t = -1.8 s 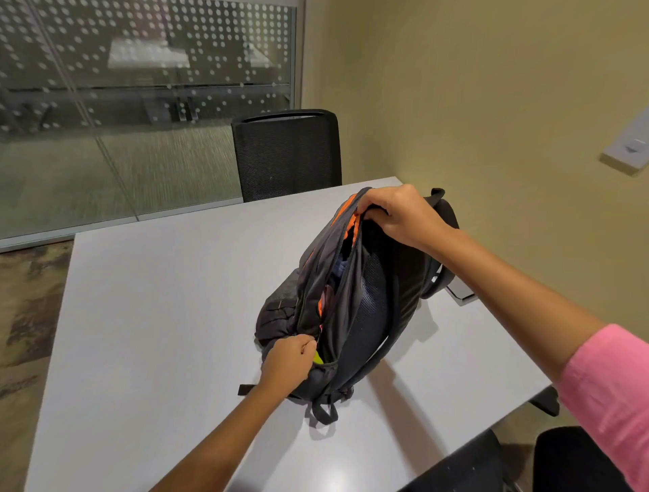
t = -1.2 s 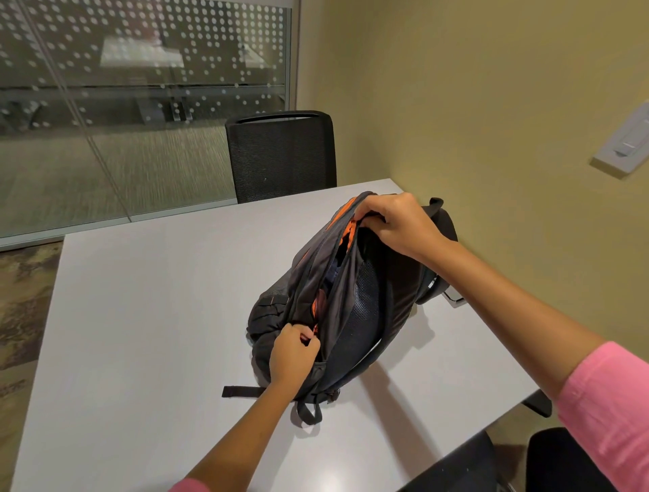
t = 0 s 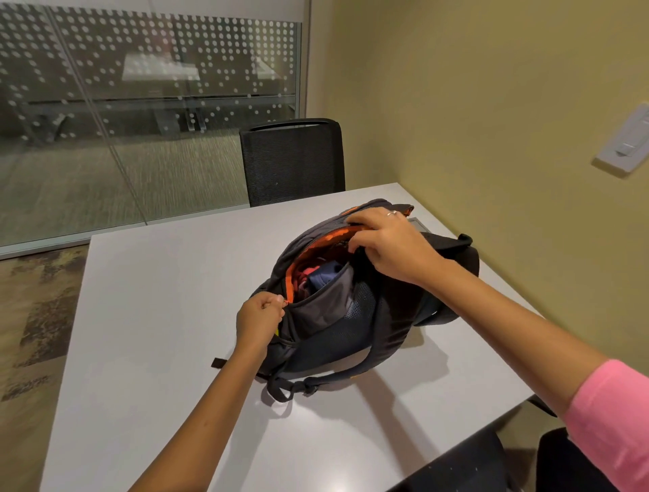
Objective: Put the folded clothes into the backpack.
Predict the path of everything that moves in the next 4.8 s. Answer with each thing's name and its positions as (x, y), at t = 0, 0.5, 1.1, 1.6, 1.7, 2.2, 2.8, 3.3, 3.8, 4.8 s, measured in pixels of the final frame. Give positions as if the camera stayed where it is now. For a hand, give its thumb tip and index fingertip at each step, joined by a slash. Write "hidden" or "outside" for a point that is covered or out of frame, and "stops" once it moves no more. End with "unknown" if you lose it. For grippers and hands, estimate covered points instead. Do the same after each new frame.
black and gray backpack with orange trim: (360, 299) (347, 299) (338, 292) (340, 287) (341, 287) (340, 290) (338, 289) (327, 293) (310, 302) (299, 350)
left hand: (274, 297)/(283, 306) (267, 315)/(273, 324) (271, 275)/(278, 286) (280, 259)/(287, 269) (278, 260)/(285, 270) (268, 293)/(271, 291) (277, 294)/(273, 301) (266, 310)/(263, 315) (231, 289)/(231, 291) (272, 320)/(288, 312)
right hand: (367, 252)/(351, 254) (324, 271)/(321, 271) (325, 252)/(318, 246) (298, 269)/(298, 254) (287, 287)/(292, 265) (277, 280)/(282, 274) (287, 258)/(292, 251) (351, 217)/(357, 213) (316, 258)/(326, 258) (341, 312)/(345, 317)

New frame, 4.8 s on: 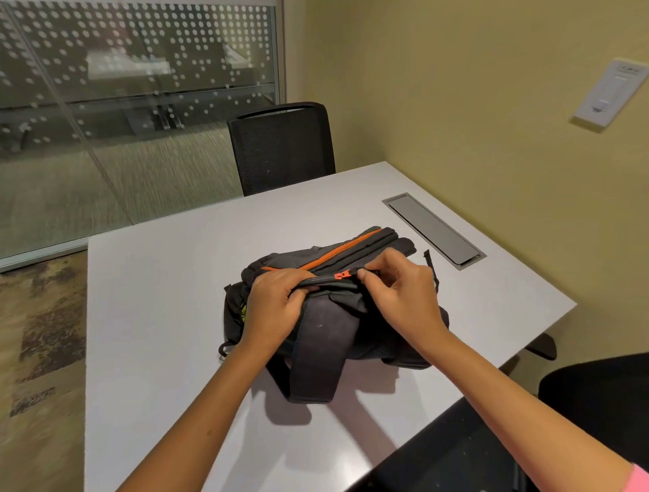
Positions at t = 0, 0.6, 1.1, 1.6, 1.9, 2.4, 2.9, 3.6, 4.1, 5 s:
black and gray backpack with orange trim: (330, 309) (303, 316) (300, 315) (276, 301) (256, 302) (244, 306) (248, 309) (247, 322) (295, 295) (322, 291)
left hand: (299, 286)/(313, 278) (243, 280)/(265, 269) (359, 273)/(354, 266) (278, 252)/(287, 244) (240, 256)/(250, 248) (231, 264)/(243, 254) (267, 264)/(267, 257) (221, 289)/(233, 280) (318, 337)/(311, 294) (331, 316)/(329, 282)
right hand: (365, 270)/(370, 273) (376, 271)/(381, 271) (380, 256)/(388, 257) (369, 261)/(375, 264) (350, 266)/(357, 269) (350, 283)/(353, 284) (352, 289)/(352, 289) (292, 307)/(291, 298) (369, 233)/(360, 225) (418, 282)/(410, 243)

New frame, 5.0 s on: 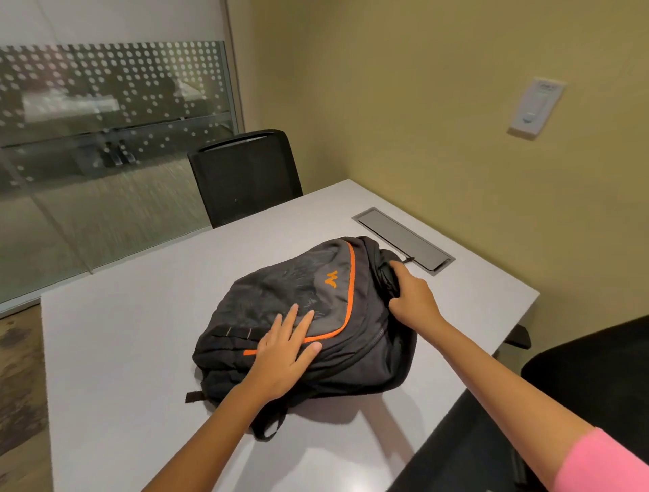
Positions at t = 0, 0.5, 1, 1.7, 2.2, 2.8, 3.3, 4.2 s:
black and gray backpack with orange trim: (309, 320) (347, 313) (355, 317) (386, 297) (476, 237) (505, 229) stops
left hand: (323, 344)/(315, 309) (382, 326)/(368, 306) (375, 240)/(371, 227) (377, 223)/(374, 225) (450, 172)/(443, 179) (483, 171)/(476, 172) (481, 206)/(465, 193) (551, 359)/(545, 325)
right hand: (401, 297)/(388, 260) (428, 252)/(430, 229) (420, 294)/(464, 293) (469, 280)/(471, 271) (568, 209)/(572, 201) (590, 201)/(597, 192) (583, 219)/(592, 209) outside

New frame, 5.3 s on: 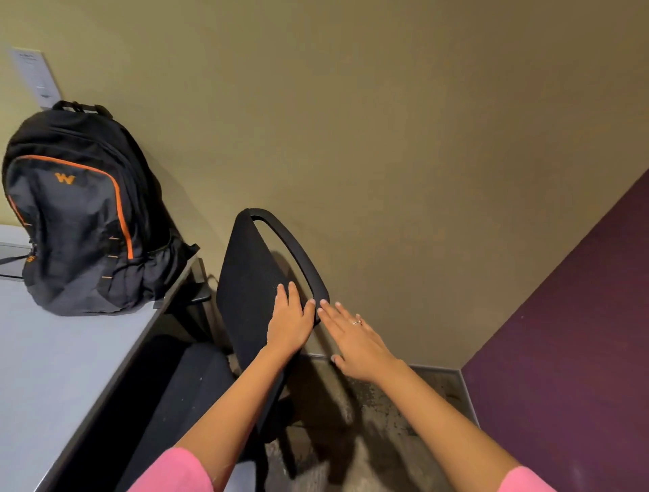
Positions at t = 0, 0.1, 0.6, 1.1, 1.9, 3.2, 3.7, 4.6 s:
black mesh-back office chair: (262, 309) (267, 307) (280, 294) (282, 278) (287, 267) (273, 308) (218, 336) (187, 341)
left hand: (312, 299)/(291, 282) (311, 293)/(285, 278) (313, 271)/(275, 262) (317, 266)/(276, 254) (318, 268)/(277, 260) (281, 330)/(240, 344) (208, 353)/(155, 371) (165, 350)/(108, 371)
right hand: (333, 352)/(320, 304) (338, 345)/(321, 304) (339, 299)/(321, 302) (314, 249)/(278, 241) (286, 245)/(257, 248) (268, 268)/(249, 275) (223, 296)/(196, 291) (196, 305)/(169, 289)

